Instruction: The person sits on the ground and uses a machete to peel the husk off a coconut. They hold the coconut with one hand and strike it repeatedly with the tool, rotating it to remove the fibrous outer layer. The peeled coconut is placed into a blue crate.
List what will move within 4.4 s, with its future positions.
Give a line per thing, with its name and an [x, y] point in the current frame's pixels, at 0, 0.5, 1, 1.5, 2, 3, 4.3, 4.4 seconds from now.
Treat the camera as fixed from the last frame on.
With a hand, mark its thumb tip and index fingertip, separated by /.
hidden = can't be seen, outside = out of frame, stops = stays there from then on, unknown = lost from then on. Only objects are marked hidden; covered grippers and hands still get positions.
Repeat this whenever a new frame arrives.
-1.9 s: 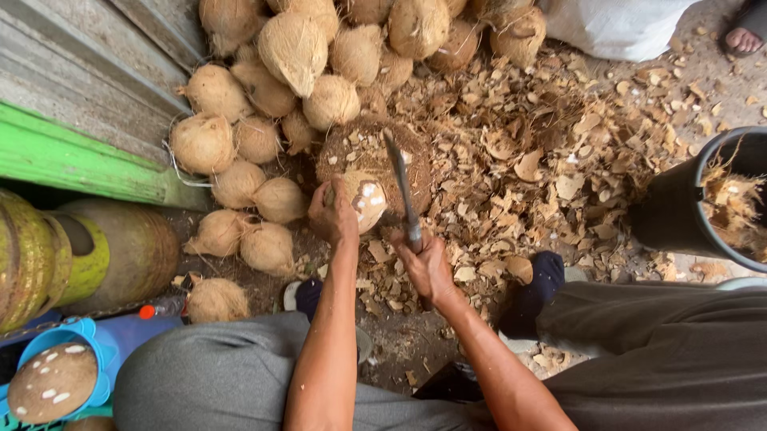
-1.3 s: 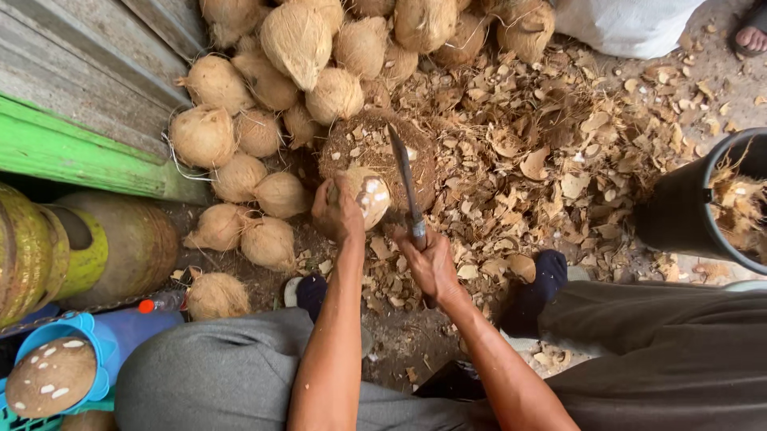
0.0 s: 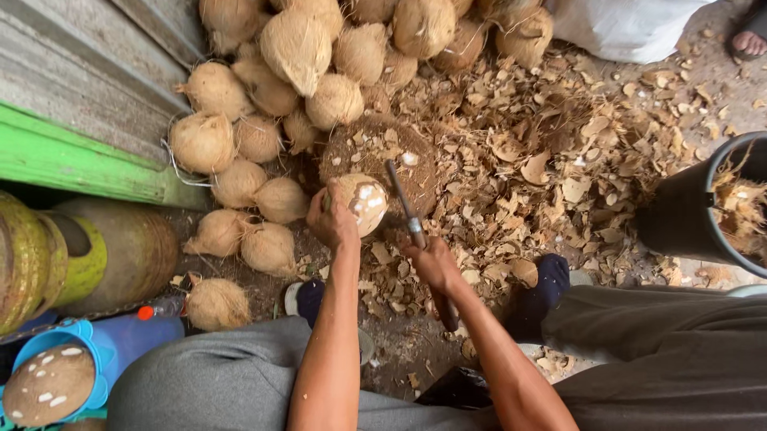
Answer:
partly shelled coconut: [358, 204] [358, 210] [353, 210] [355, 208] [360, 212] [367, 196] [365, 193] [368, 189]
left hand: [328, 185]/[333, 190] [326, 185]/[334, 192] [319, 185]/[328, 192] [323, 183]/[329, 196] [318, 193]/[335, 207] [351, 160]/[355, 175] stops
right hand: [409, 252]/[410, 259] [398, 248]/[402, 231] [401, 249]/[403, 263] [398, 255]/[405, 263] [403, 249]/[412, 253] [413, 241]/[422, 261] [397, 234]/[414, 254] [403, 235]/[416, 257]

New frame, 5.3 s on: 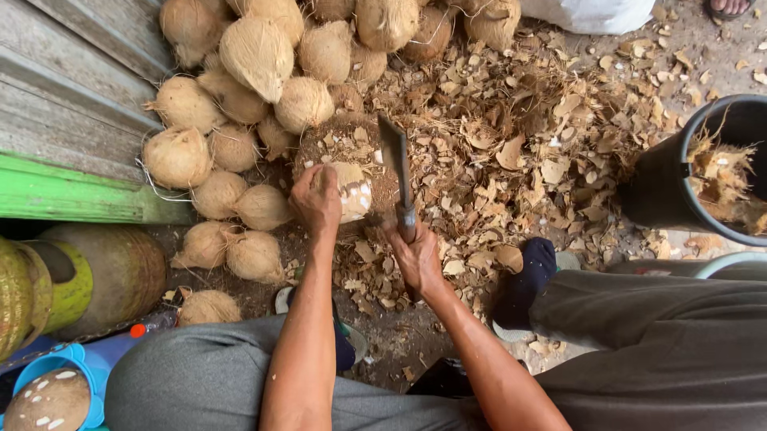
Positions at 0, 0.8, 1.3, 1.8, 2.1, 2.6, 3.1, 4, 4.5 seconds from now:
partly shelled coconut: [346, 192] [343, 207] [340, 209] [342, 205] [338, 204] [334, 208] [336, 218] [336, 211] [335, 205]
machete with wooden handle: [405, 208] [396, 240] [396, 229] [392, 227] [388, 223] [390, 231] [388, 231] [396, 227] [392, 226]
left hand: [325, 169]/[327, 174] [322, 174]/[324, 177] [315, 181]/[318, 181] [319, 183]/[318, 180] [311, 184]/[311, 183] [311, 198]/[314, 197] [324, 205]/[312, 201] [319, 195]/[309, 187] [316, 192]/[305, 190]
right hand: [390, 232]/[393, 242] [382, 258]/[401, 271] [385, 248]/[394, 259] [381, 244]/[380, 243] [376, 252]/[388, 265] [385, 253]/[386, 246] [384, 252]/[388, 261] [387, 247]/[392, 260] [387, 252]/[387, 252]

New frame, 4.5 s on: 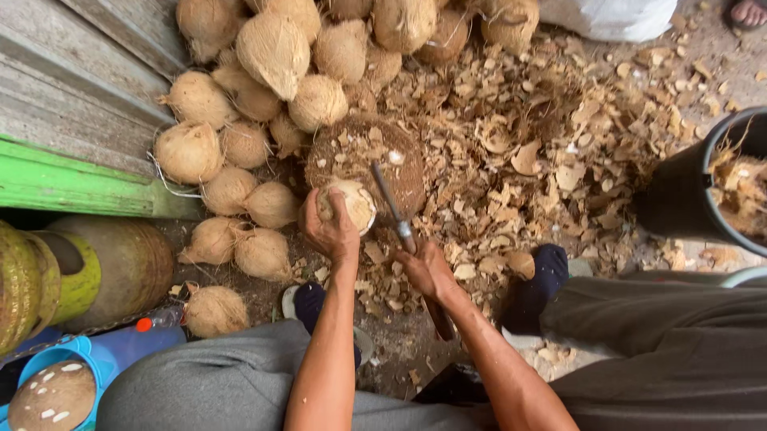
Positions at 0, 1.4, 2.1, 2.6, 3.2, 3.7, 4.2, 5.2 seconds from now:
machete with wooden handle: [404, 231] [419, 227] [395, 238] [404, 237] [410, 233] [400, 245] stops
left hand: [330, 194]/[319, 191] [325, 179]/[335, 201] [323, 175]/[337, 193] [321, 184]/[332, 200] [322, 188]/[331, 197] [362, 185]/[327, 166] [338, 191]/[335, 192] [339, 189]/[328, 190]
right hand: [398, 257]/[397, 257] [402, 253]/[411, 268] [389, 251]/[389, 262] [393, 257]/[397, 268] [393, 253]/[402, 270] [388, 255]/[394, 270] [385, 258]/[393, 272] [390, 259]/[388, 255]

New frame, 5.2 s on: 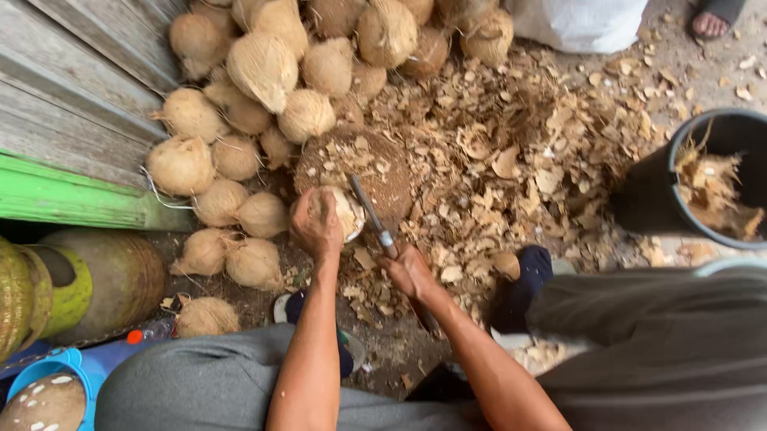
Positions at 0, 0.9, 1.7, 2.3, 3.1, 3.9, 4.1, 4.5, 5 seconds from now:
partly shelled coconut: [339, 214] [335, 215] [335, 207] [333, 215] [333, 205] [330, 202] [330, 202] [325, 208] [332, 214]
machete with wooden handle: [386, 241] [382, 241] [384, 237] [381, 242] [386, 236] [386, 232] [395, 224] [390, 224] [400, 225]
left hand: [326, 188]/[316, 191] [327, 193]/[322, 186] [328, 192]/[321, 183] [324, 188]/[317, 180] [307, 185]/[307, 182] [306, 177]/[304, 178] [303, 180]/[296, 190] [322, 186]/[290, 205] [316, 193]/[311, 200]
right hand: [379, 254]/[377, 250] [377, 260]/[383, 259] [371, 253]/[385, 268] [375, 254]/[379, 258] [374, 258]/[388, 264] [376, 245]/[377, 251] [381, 245]/[389, 252] [378, 234]/[393, 244] [390, 242]/[396, 251]

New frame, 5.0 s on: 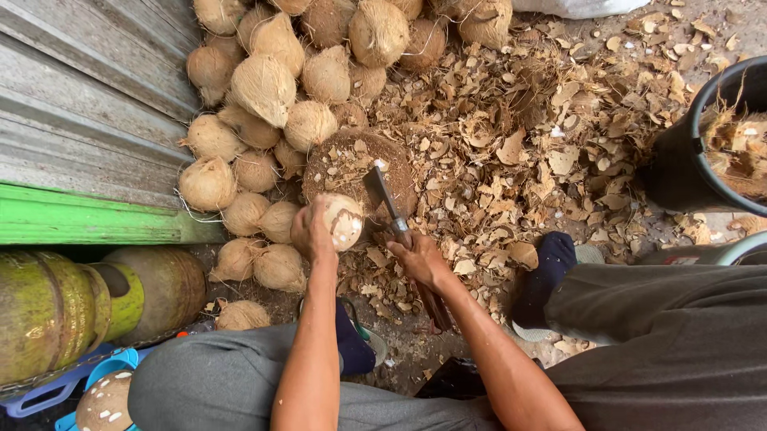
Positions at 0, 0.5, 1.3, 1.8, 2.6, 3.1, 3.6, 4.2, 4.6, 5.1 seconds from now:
partly shelled coconut: [336, 221] [339, 217] [342, 220] [344, 222] [347, 207] [343, 212] [344, 213] [342, 210] [347, 219] [338, 222]
machete with wooden handle: [400, 227] [382, 237] [387, 244] [398, 245] [399, 226] [396, 229] [398, 229] [393, 222] [390, 247] [391, 247]
left hand: [318, 203]/[316, 209] [313, 194]/[324, 200] [314, 192]/[333, 204] [318, 191]/[327, 204] [324, 191]/[332, 202] [321, 189]/[328, 203] [321, 190]/[329, 202] [317, 193]/[328, 202] [326, 199]/[331, 199] [315, 196]/[322, 202]
right hand: [390, 245]/[399, 253] [370, 255]/[382, 258] [381, 252]/[388, 268] [386, 247]/[391, 257] [384, 242]/[387, 252] [381, 243]/[391, 258] [382, 245]/[386, 255] [376, 239]/[389, 257] [376, 263]/[388, 275] [381, 256]/[384, 265]

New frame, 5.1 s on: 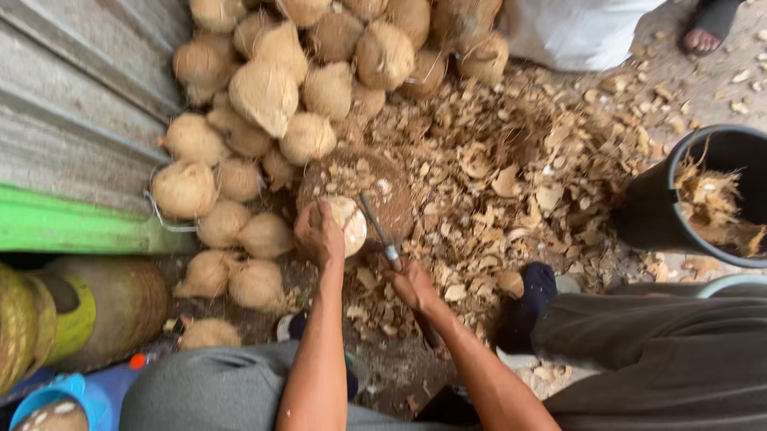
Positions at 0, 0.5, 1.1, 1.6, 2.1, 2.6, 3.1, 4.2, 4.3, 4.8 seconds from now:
machete with wooden handle: [392, 254] [395, 240] [383, 247] [394, 237] [396, 237] [384, 250] [402, 232] [406, 237] [409, 242] [414, 240]
left hand: [319, 197]/[324, 204] [320, 202]/[321, 200] [322, 203]/[317, 198] [334, 209]/[321, 203] [330, 209]/[315, 201] [314, 211]/[316, 208] [322, 207]/[322, 213] [344, 197]/[316, 203] [331, 188]/[312, 200] [319, 182]/[316, 183]
right hand: [382, 263]/[384, 272] [379, 252]/[385, 268] [377, 263]/[380, 261] [377, 256]/[390, 272] [383, 253]/[389, 265] [376, 269]/[386, 254] [386, 253]/[385, 256] [394, 255]/[401, 262] [397, 254]/[406, 262] [398, 254]/[411, 265]

